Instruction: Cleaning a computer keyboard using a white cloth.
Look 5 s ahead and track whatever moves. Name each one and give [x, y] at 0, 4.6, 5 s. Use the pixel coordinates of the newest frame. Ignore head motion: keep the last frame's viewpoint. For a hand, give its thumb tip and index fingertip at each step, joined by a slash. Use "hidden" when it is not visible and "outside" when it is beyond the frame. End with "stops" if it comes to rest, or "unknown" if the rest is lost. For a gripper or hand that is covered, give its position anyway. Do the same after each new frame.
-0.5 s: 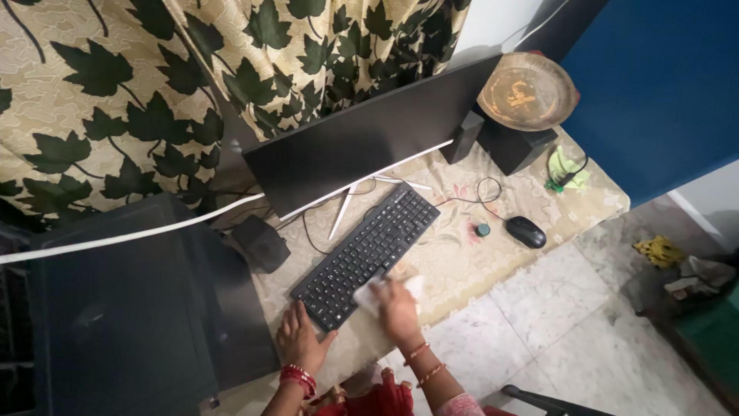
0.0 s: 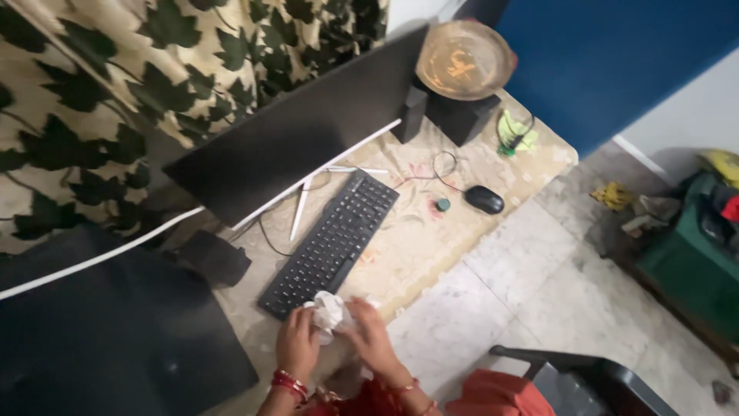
white cloth: [330, 313] [400, 288] [408, 267]
left hand: [315, 326]/[313, 307] [387, 303]/[382, 292] [340, 332]/[319, 328]
right hand: [343, 335]/[343, 308] [418, 264]/[408, 260] [421, 271]/[410, 256]

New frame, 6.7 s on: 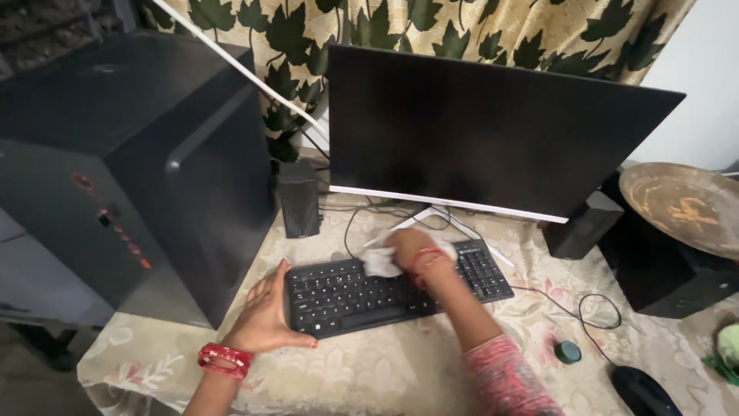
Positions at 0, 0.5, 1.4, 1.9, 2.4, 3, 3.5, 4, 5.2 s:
white cloth: [390, 257] [370, 264] [417, 277] [473, 252] [517, 249] [495, 298] [479, 287] [473, 294] [523, 342]
black computer keyboard: [398, 289] [403, 285] [402, 285] [390, 289] [396, 288] [384, 308] [391, 317] [396, 324] [388, 326]
left hand: [313, 346]/[282, 258] [313, 344]/[285, 256] [312, 341]/[287, 256] [309, 340]/[287, 256] [309, 338]/[286, 256] [450, 337]/[444, 256] [446, 377]/[452, 279] [451, 381]/[448, 280] [467, 261]/[482, 260]
right hand: [397, 253]/[390, 249] [364, 273]/[344, 263] [413, 301]/[390, 285] [466, 288]/[450, 266] [537, 281]/[522, 256] [520, 308]/[510, 290] [480, 306]/[467, 294] [487, 319]/[465, 307] [568, 356]/[558, 345]

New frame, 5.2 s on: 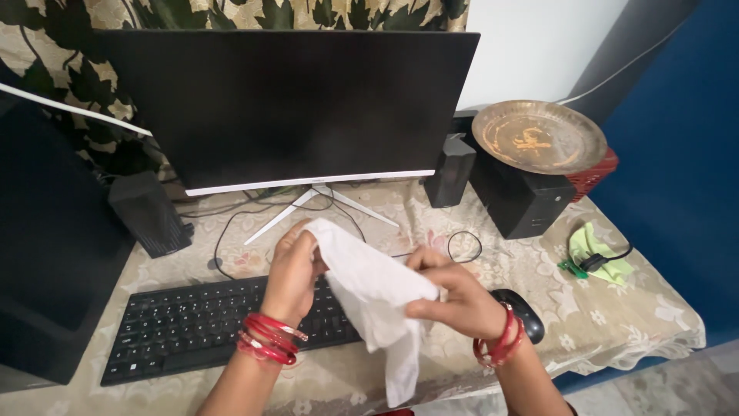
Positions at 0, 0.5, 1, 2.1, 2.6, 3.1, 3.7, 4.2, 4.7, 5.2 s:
white cloth: [375, 298] [436, 284] [414, 319] [421, 326] [444, 332] [445, 350] [446, 340] [403, 359] [381, 350] [378, 354]
left hand: [318, 234]/[335, 229] [338, 341]/[319, 265] [331, 358]/[308, 263] [333, 358]/[309, 262] [334, 358]/[309, 262] [335, 357]/[310, 263] [336, 355]/[308, 262] [335, 354]/[310, 261] [326, 357]/[309, 263] [324, 354]/[308, 264]
right hand: [405, 300]/[399, 292] [432, 238]/[441, 216] [404, 276]/[373, 277] [410, 285]/[379, 269] [409, 349]/[388, 317] [417, 363]/[393, 330] [406, 341]/[391, 312] [374, 369]/[355, 348] [343, 351]/[324, 327] [332, 350]/[321, 332]

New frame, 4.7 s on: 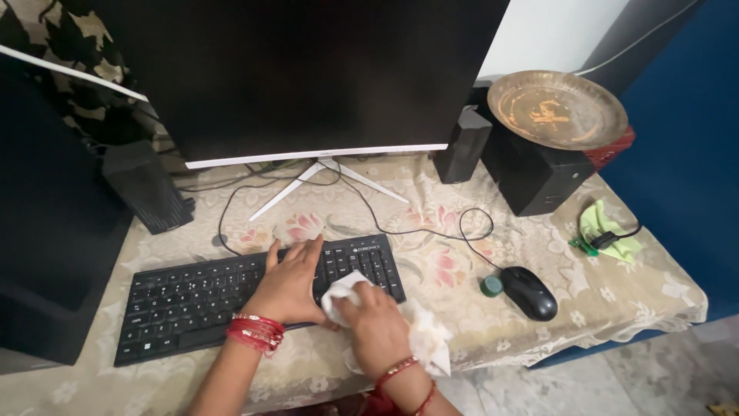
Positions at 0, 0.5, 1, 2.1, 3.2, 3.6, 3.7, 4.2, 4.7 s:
white cloth: [393, 324] [389, 327] [399, 307] [414, 322] [441, 335] [443, 336] [449, 350] [450, 331] [424, 346]
right hand: [354, 324]/[335, 300] [343, 324]/[331, 305] [397, 282]/[378, 251] [403, 291]/[377, 261] [421, 315]/[397, 278] [426, 320]/[401, 285] [429, 334]/[405, 298] [418, 311]/[400, 279] [375, 345]/[353, 325]

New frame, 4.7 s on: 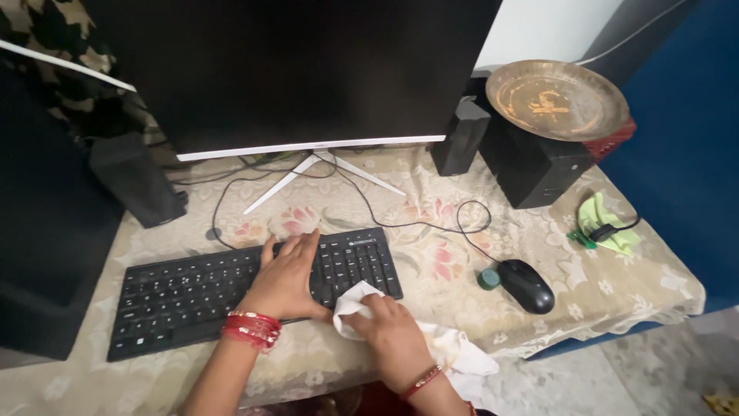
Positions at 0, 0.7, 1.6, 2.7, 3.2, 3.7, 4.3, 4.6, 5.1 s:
white cloth: [421, 335] [425, 330] [453, 318] [337, 355] [363, 335] [376, 340] [319, 351] [314, 348] [251, 367]
black computer keyboard: [256, 292] [255, 291] [329, 266] [330, 266] [330, 267] [328, 267] [339, 259] [338, 255] [325, 262]
left hand: [331, 323]/[312, 227] [328, 326]/[305, 229] [248, 338]/[166, 312] [251, 344]/[198, 261] [252, 346]/[199, 263] [250, 345]/[196, 264] [227, 344]/[205, 267] [228, 344]/[203, 268] [213, 368]/[206, 328]
right hand: [372, 335]/[350, 315] [403, 326]/[384, 310] [461, 268]/[453, 243] [301, 358]/[277, 336] [347, 335]/[329, 314] [377, 322]/[358, 304] [258, 356]/[232, 342] [252, 357]/[224, 342] [249, 352]/[231, 337]

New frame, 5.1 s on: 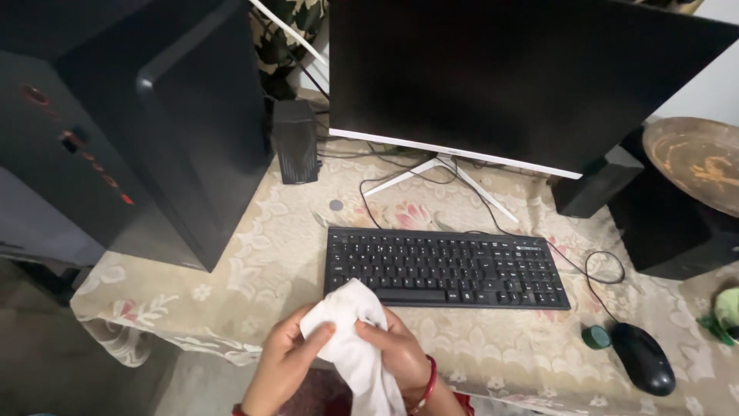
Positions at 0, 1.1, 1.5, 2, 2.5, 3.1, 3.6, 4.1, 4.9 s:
white cloth: [356, 341] [264, 319] [289, 343] [276, 301] [279, 320] [342, 319] [348, 332] [373, 343] [395, 318]
left hand: [327, 330]/[325, 293] [314, 250]/[320, 242] [312, 300]/[321, 284] [316, 237]/[329, 225] [307, 274]/[324, 258] [334, 270]/[347, 273] [330, 284]/[334, 283] [366, 300]/[357, 300] [343, 308]/[323, 217]
right hand: [359, 327]/[343, 309] [387, 309]/[389, 280] [391, 315]/[382, 293] [392, 323]/[380, 299] [391, 326]/[379, 300] [376, 306]/[370, 288] [385, 308]/[390, 275] [419, 293]/[392, 295] [371, 235]/[345, 234]

